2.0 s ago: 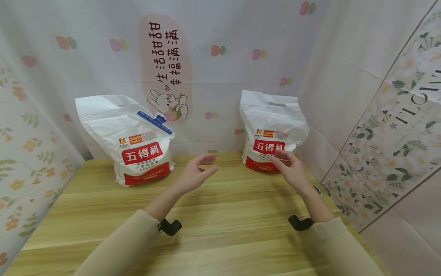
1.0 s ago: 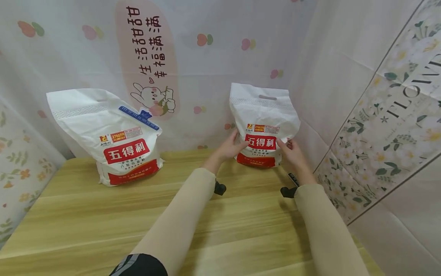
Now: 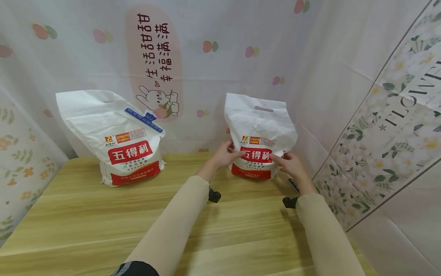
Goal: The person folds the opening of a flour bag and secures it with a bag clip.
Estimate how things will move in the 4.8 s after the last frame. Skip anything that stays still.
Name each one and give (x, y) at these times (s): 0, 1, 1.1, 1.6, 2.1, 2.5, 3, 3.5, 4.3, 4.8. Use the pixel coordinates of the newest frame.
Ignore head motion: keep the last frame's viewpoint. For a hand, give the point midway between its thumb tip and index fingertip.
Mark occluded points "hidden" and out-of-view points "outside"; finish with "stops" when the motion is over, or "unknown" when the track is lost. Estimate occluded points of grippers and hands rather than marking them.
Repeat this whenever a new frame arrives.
white flour bag with red label: (258, 138) (244, 148) (242, 149) (227, 155) (211, 161) (201, 165) (193, 169) stops
left hand: (245, 148) (229, 160) (227, 162) (212, 169) (196, 176) (186, 181) (178, 186) (177, 187) (177, 187) (154, 184)
right hand: (275, 154) (263, 164) (261, 166) (249, 172) (236, 178) (227, 182) (221, 185) (221, 187) (222, 187) (238, 174)

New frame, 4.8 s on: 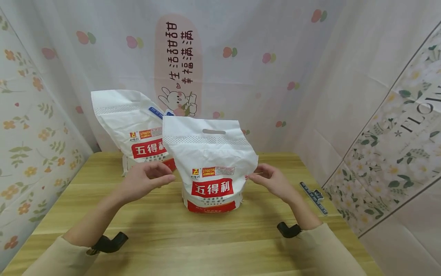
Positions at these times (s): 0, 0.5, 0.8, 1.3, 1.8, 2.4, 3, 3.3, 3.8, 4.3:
left hand: (174, 178) (204, 157) (228, 133) (238, 127) (229, 131) (228, 133) (234, 142) (229, 146) (227, 144) (226, 146)
right hand: (252, 174) (257, 164) (254, 163) (251, 164) (251, 165) (251, 167) (254, 168) (254, 167) (248, 167) (249, 169)

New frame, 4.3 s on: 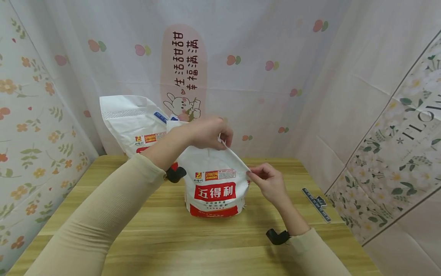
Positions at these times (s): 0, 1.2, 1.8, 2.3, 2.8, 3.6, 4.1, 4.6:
right hand: (252, 173) (248, 173) (242, 167) (237, 161) (235, 159) (243, 166) (250, 170) (251, 174)

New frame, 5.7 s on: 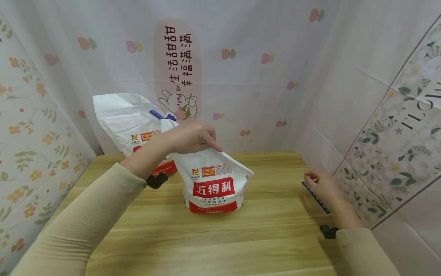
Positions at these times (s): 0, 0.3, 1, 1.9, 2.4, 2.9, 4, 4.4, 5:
black and white bag clip: (316, 198) (316, 198) (311, 199) (296, 162) (284, 156) (275, 155) (236, 160) (233, 158) (227, 157)
right hand: (307, 177) (319, 189) (319, 196) (305, 161) (294, 159) (288, 159) (248, 165) (244, 163) (239, 160)

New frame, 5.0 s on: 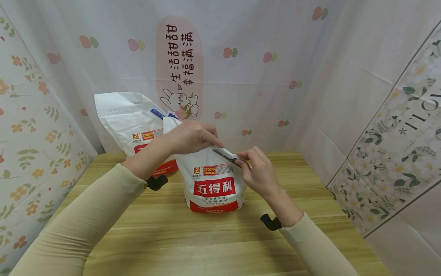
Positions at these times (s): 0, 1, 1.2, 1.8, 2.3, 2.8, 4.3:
left hand: (221, 148) (223, 141) (224, 137) (223, 136) (206, 121) (191, 111) (178, 146)
right hand: (240, 160) (252, 171) (251, 170) (251, 170) (253, 174) stops

